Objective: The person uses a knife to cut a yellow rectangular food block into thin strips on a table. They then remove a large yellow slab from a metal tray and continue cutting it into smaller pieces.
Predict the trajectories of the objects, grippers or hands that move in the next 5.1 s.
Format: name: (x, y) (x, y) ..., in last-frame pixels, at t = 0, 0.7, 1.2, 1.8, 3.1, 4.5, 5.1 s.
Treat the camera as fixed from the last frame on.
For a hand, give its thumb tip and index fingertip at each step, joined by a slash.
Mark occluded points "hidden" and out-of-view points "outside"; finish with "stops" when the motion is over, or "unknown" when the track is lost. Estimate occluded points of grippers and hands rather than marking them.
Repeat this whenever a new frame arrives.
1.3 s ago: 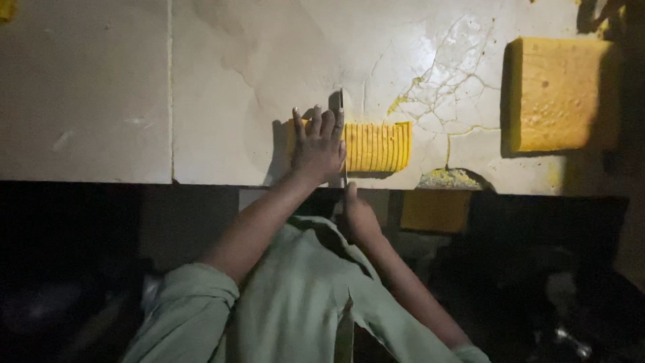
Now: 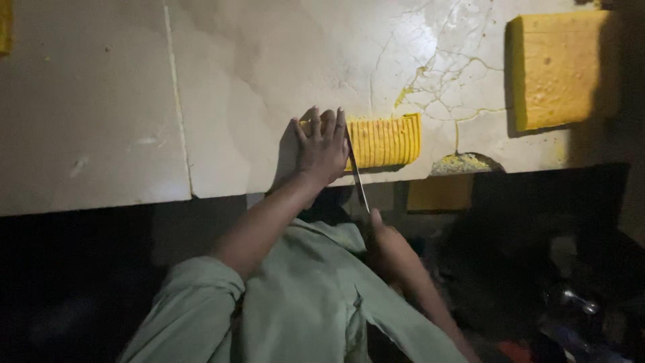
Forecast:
long knife: (357, 176) (352, 175) (344, 154) (332, 126) (318, 108) (311, 119) (316, 106)
left hand: (345, 144)/(339, 110) (340, 146)/(333, 111) (335, 144)/(329, 112) (328, 140)/(323, 108) (321, 139)/(312, 106) (309, 141)/(303, 107) (302, 141)/(288, 111)
right hand: (362, 241)/(372, 207) (359, 226)/(359, 214) (349, 224)/(360, 189) (332, 204)/(348, 171) (319, 191)/(336, 166) (309, 195)/(324, 164) (310, 191)/(325, 164)

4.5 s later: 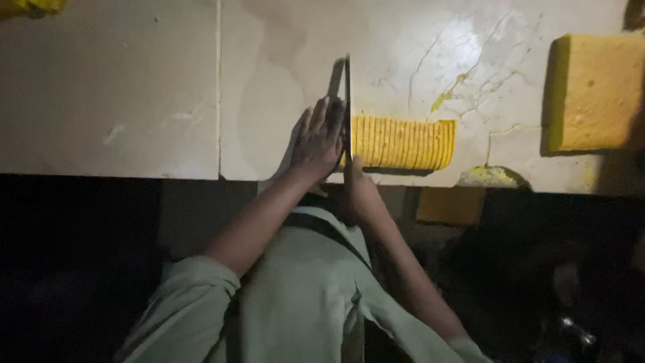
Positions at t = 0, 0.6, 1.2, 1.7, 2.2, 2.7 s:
long knife: (348, 113) (354, 101) (342, 169) (372, 97) (465, 151) (439, 87)
thin yellow end slice: hidden hidden hidden (322, 134) (236, 70) hidden
left hand: (341, 135)/(340, 101) (335, 134)/(325, 102) (331, 144)/(333, 111) (321, 131)/(312, 100) (286, 66)/(253, 41) (363, 160)/(347, 115)
right hand: (336, 189)/(355, 159) (336, 185)/(355, 160) (335, 218)/(342, 221) (346, 189)/(363, 162) (428, 206)/(443, 196) (438, 153)/(442, 142)

